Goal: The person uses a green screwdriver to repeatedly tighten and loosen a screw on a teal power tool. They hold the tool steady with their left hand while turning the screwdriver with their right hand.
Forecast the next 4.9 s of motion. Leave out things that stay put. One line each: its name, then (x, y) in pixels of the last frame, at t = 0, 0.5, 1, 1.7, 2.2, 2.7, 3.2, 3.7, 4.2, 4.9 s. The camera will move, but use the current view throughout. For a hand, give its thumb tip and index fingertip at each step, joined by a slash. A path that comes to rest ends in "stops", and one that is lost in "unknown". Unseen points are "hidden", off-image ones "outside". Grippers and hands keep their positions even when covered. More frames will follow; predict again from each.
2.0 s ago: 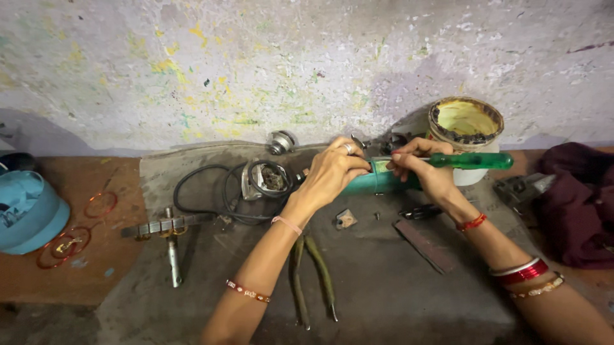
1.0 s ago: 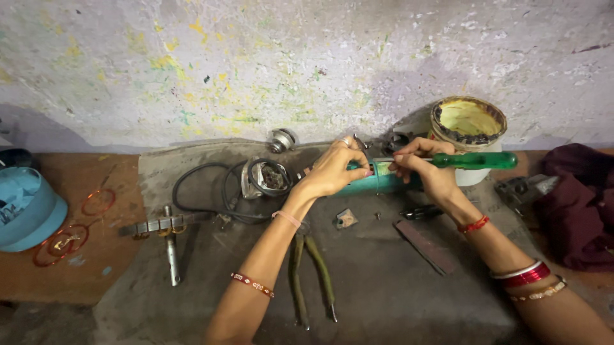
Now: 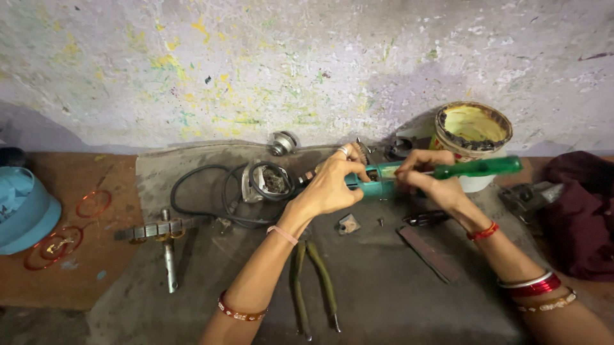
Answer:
green-handled screwdriver: (453, 171) (449, 174) (417, 189) (466, 188) (472, 182) (491, 177) (463, 172) (461, 169) (455, 169) (432, 196)
left hand: (359, 192)/(364, 182) (366, 190)/(369, 177) (363, 204)/(373, 164) (364, 212)/(359, 174) (360, 208)/(356, 147) (357, 208)/(357, 164) (355, 204)/(351, 166) (363, 213)/(370, 200) (365, 203)/(367, 196) (359, 196)/(363, 191)
right hand: (404, 174)/(402, 175) (401, 175)/(402, 175) (401, 158)/(403, 153) (441, 145)/(412, 147) (455, 137)/(424, 128) (433, 153)/(429, 142) (405, 189)/(400, 185) (401, 180)/(408, 176) (398, 191)/(403, 188) (390, 203)/(388, 195)

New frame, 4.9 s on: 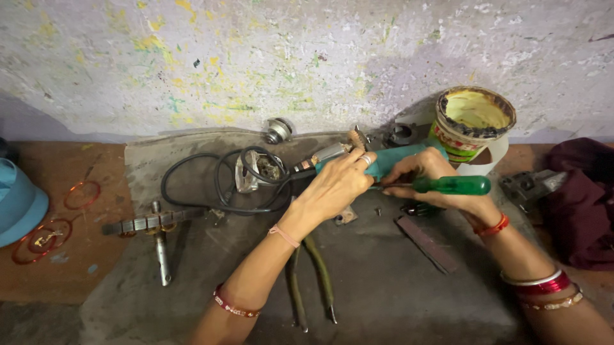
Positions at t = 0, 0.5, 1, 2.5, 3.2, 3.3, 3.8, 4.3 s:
green-handled screwdriver: (435, 185) (425, 176) (436, 168) (437, 163) (441, 163) (440, 164) (431, 167) (434, 163)
right hand: (391, 192)/(388, 184) (381, 192)/(383, 180) (394, 184)/(396, 180) (393, 182)/(398, 181) (401, 178)/(403, 178) (399, 178)/(402, 178) (394, 182)/(389, 177) (396, 178)/(393, 177)

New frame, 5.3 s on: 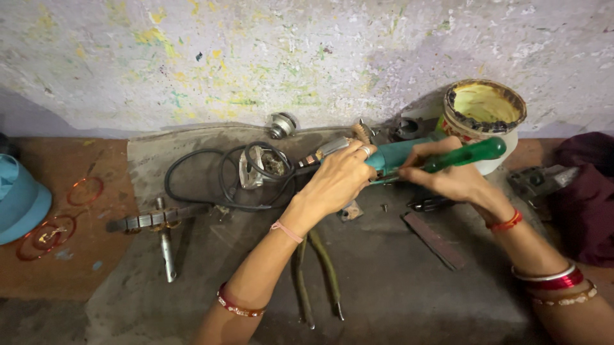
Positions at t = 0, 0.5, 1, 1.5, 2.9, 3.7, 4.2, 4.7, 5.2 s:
green-handled screwdriver: (443, 161) (440, 159) (427, 173) (434, 161) (427, 164) (430, 163) (444, 151) (430, 162) (444, 154)
right hand: (405, 174)/(406, 172) (401, 172)/(398, 172) (393, 182)/(395, 178) (393, 177)/(389, 174) (392, 179)/(391, 177) (394, 176)/(392, 174) (405, 163)/(403, 165) (394, 174)/(391, 174) (406, 168)/(404, 166)

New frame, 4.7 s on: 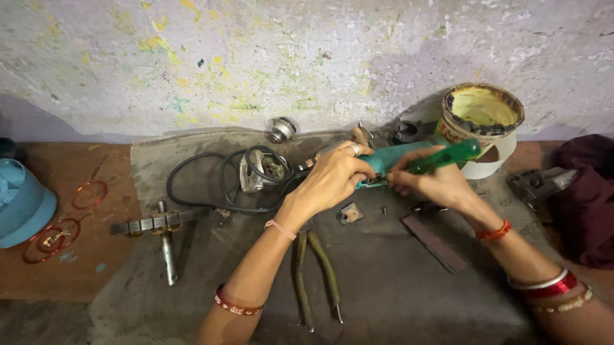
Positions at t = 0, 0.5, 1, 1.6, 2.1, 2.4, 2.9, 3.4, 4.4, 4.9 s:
green-handled screwdriver: (428, 164) (441, 156) (431, 159) (425, 166) (443, 151) (428, 173) (426, 170) (431, 161) (429, 183) (433, 201)
left hand: (363, 180)/(373, 175) (362, 178)/(372, 175) (362, 179)/(373, 175) (362, 181)/(371, 176) (363, 180)/(372, 175) (362, 180)/(370, 175) (362, 178)/(371, 174) (362, 177)/(371, 173) (360, 178)/(371, 172) (363, 184)/(367, 164)
right hand: (393, 176)/(389, 176) (404, 170)/(403, 168) (395, 173)/(391, 173) (390, 177)/(388, 177) (402, 164)/(403, 168) (397, 178)/(396, 175) (395, 179)/(394, 176) (394, 174)/(390, 176) (395, 186)/(392, 178) (405, 181)/(405, 178)

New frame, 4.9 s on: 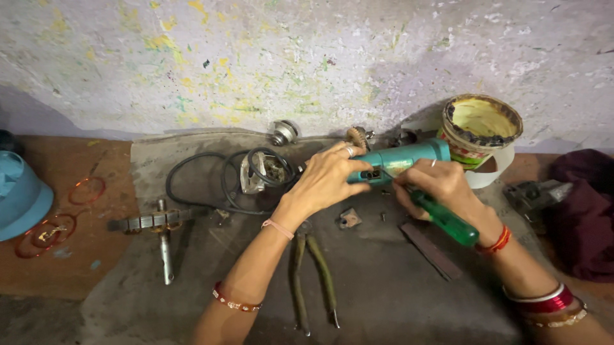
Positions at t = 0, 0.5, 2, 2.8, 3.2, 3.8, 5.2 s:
green-handled screwdriver: (432, 207) (447, 190) (423, 220) (443, 156) (439, 154) (450, 150) (449, 164)
left hand: (363, 189)/(367, 168) (357, 191)/(373, 157) (366, 191)/(362, 167) (367, 191)/(367, 166) (366, 191)/(373, 171) (368, 179)/(371, 173) (373, 179)/(369, 172)
right hand: (405, 187)/(404, 183) (404, 175)/(409, 172) (390, 192)/(396, 194) (403, 162)/(405, 167) (406, 154)/(405, 161) (417, 148)/(420, 159) (403, 164)/(407, 170)

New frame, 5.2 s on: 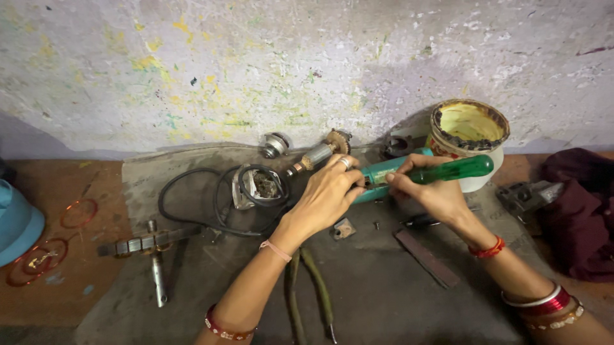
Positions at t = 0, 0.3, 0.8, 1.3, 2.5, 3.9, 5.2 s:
green-handled screwdriver: (436, 173) (437, 176) (438, 175) (436, 174) (438, 161) (425, 204) (415, 209)
left hand: (363, 191)/(358, 185) (363, 187)/(358, 180) (352, 183)/(354, 176) (358, 192)/(361, 187) (354, 210)/(351, 202) (345, 203)/(368, 171) (351, 205)/(363, 180)
right hand: (391, 175)/(396, 180) (392, 177)/(398, 183) (393, 178)/(398, 180) (391, 181)/(398, 180) (403, 184)/(407, 184) (398, 215)/(396, 206) (392, 213)/(392, 206)

